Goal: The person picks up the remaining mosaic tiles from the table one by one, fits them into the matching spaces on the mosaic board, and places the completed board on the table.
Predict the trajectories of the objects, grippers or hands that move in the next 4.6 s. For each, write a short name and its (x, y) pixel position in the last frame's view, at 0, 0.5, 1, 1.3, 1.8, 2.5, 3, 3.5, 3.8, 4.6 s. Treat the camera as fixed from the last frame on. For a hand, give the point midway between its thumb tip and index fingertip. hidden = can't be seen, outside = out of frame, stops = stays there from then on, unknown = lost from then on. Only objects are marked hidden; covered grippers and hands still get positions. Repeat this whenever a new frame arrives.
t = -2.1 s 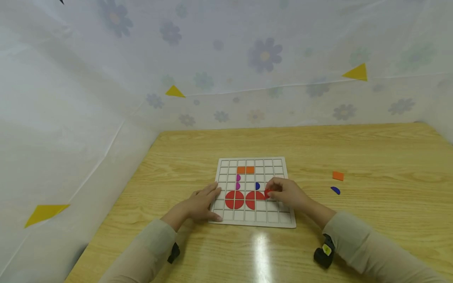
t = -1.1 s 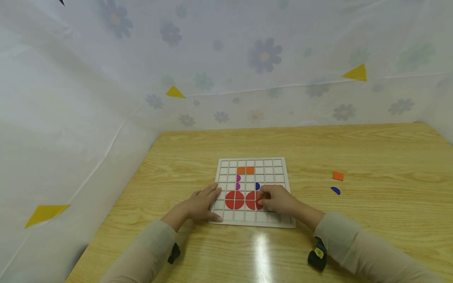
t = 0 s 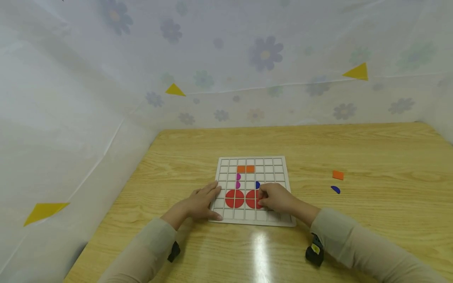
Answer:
right hand: (262, 202) (261, 202) (261, 203) (261, 203) (260, 201) (273, 197) (285, 195) (295, 194) (305, 194) (326, 185)

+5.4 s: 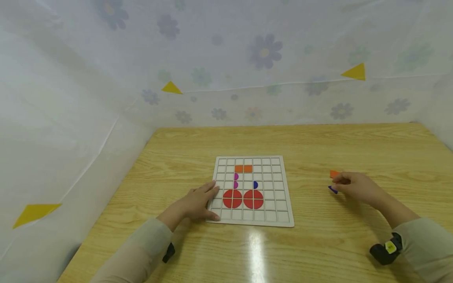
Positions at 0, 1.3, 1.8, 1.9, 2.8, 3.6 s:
blue semicircle tile: (333, 189) (331, 188) (331, 188) (332, 188) (321, 183) (301, 180)
right hand: (333, 183) (333, 189) (334, 190) (334, 190) (321, 183) (301, 180)

